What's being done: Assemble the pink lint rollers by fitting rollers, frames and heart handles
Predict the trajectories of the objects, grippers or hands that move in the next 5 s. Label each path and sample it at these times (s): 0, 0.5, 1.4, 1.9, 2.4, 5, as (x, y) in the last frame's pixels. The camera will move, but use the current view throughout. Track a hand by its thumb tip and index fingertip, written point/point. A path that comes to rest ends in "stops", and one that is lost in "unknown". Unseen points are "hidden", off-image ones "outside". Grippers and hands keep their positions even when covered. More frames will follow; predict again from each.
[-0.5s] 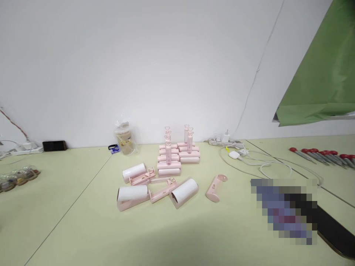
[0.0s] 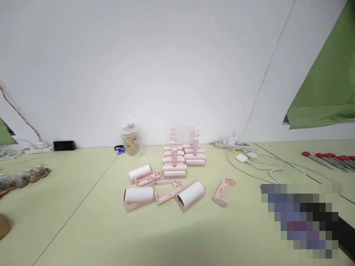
white roller with clear cover: (191, 194) (191, 194) (192, 192) (183, 195) (181, 197) (178, 196)
pink roller frame: (224, 191) (224, 191) (223, 195) (206, 193) (190, 186) (197, 183)
clear handle tube: hidden hidden (163, 190) (165, 185) (163, 184) (169, 180)
pink heart handle cap: hidden hidden (225, 188) (190, 181) hidden hidden
slim metal prying tool: hidden hidden (230, 193) (198, 182) (189, 180) (248, 262)
white roller with clear cover: (175, 173) (175, 173) (175, 173) (175, 173) (175, 173) (209, 244)
pink roller frame: (175, 168) (175, 168) (175, 168) (175, 168) (175, 168) (221, 236)
pink roller frame: (169, 195) (169, 195) (166, 195) (168, 188) (166, 188) (170, 185)

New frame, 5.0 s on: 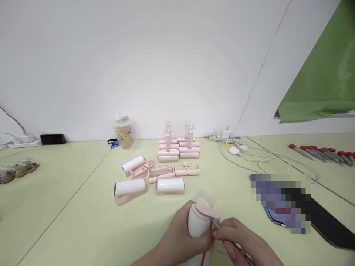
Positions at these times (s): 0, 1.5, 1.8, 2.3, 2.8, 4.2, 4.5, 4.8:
slim metal prying tool: (233, 242) (244, 175) (226, 175) (203, 171) hidden (159, 164) (172, 154) (210, 192)
white roller with clear cover: (199, 229) (194, 179) (206, 190) (202, 187) (200, 184) (211, 230) (205, 227) (187, 206)
pink roller frame: (210, 222) (207, 179) hidden hidden hidden (212, 179) stops
left hand: (216, 233)/(210, 220) (203, 178)/(198, 171) (220, 193)/(214, 181) (213, 188)/(205, 176) (209, 181)/(203, 168) (213, 249)/(218, 220) (209, 241)/(213, 213) (191, 207)/(186, 188)
right hand: (223, 237)/(214, 239) (226, 163)/(225, 171) (205, 175)/(214, 182) (198, 207)/(195, 180) (201, 194)/(194, 167) (159, 167)/(157, 164) (168, 160)/(168, 157) (201, 200)/(202, 197)

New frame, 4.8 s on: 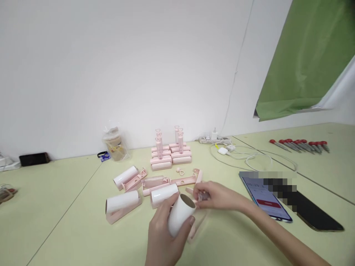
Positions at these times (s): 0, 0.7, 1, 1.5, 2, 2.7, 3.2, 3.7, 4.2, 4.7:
slim metal prying tool: (203, 196) (240, 192) (259, 224) (244, 217) (233, 211) (228, 220) (239, 207) (250, 192) (178, 168) (182, 150)
white roller with clear cover: (181, 214) (192, 210) (175, 209) (175, 209) (175, 209) (175, 209) (175, 209) (175, 209) (175, 209) (178, 207)
pink roller frame: (199, 180) (205, 175) (205, 202) (154, 195) (117, 189) (170, 172) (166, 172) (166, 172) (167, 172) (161, 171)
clear handle tube: (191, 191) (222, 182) (227, 207) (220, 201) (214, 196) (200, 219) (173, 219) (137, 220) (154, 181) (151, 179)
pink heart handle cap: hidden hidden (251, 215) hidden hidden (224, 220) (225, 201) (227, 182) (172, 171) hidden
left hand: (185, 215)/(179, 196) (192, 222)/(191, 203) (185, 201)/(187, 200) (191, 227)/(196, 236) (134, 185)/(133, 179) (182, 190)/(182, 177) unknown
right hand: (195, 206)/(197, 201) (230, 189)/(231, 190) (240, 217)/(236, 207) unknown

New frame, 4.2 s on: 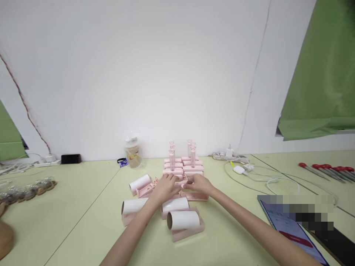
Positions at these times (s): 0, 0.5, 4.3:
slim metal prying tool: (190, 181) (195, 163) hidden
white roller with clear cover: (184, 220) (187, 219) (190, 200)
white roller with clear cover: (194, 173) (194, 173) (210, 256)
pink roller frame: (194, 168) (194, 168) (220, 259)
left hand: (181, 188)/(181, 182) (184, 229)/(193, 219) (227, 252)/(220, 239)
right hand: (186, 182)/(188, 181) (192, 163)/(194, 161) unknown

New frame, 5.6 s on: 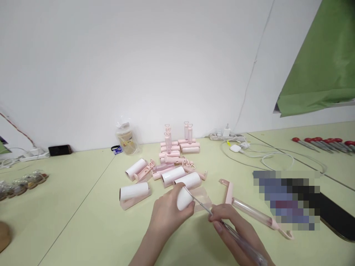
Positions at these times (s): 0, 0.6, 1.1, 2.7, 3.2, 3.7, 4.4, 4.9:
slim metal prying tool: (227, 228) (229, 212) (236, 172) hidden hidden (259, 232) (288, 232) (267, 262)
white roller with clear cover: (185, 198) (179, 197) (199, 186) (193, 200) stops
pink roller frame: (228, 194) (228, 194) (228, 194) (225, 239) (187, 214) (163, 199) (161, 196) (161, 196)
clear handle tube: (252, 212) (252, 212) hidden (249, 261) (239, 235) (231, 213) (204, 247) (206, 258)
pink heart handle cap: (282, 230) (282, 230) (282, 230) hidden hidden hidden (217, 236) (220, 248)
round pink roller end plug: (187, 191) (191, 199) hidden hidden hidden hidden hidden hidden
left hand: (190, 202)/(186, 189) (184, 200)/(178, 189) (207, 192)/(202, 178) unknown
right hand: (217, 222)/(211, 224) (217, 203)/(217, 205) (218, 162)/(221, 173) (251, 257)/(255, 264) unknown

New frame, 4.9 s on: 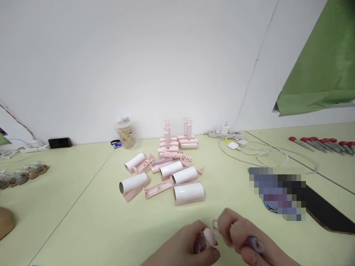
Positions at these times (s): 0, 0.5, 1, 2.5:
slim metal prying tool: (252, 242) (247, 209) (243, 188) hidden
clear handle tube: (199, 242) (172, 229) (151, 219) (160, 193)
pink heart handle cap: (211, 233) (215, 204) (217, 183) hidden
assembled pink lint roller: (189, 143) (189, 143) (189, 143) (201, 140)

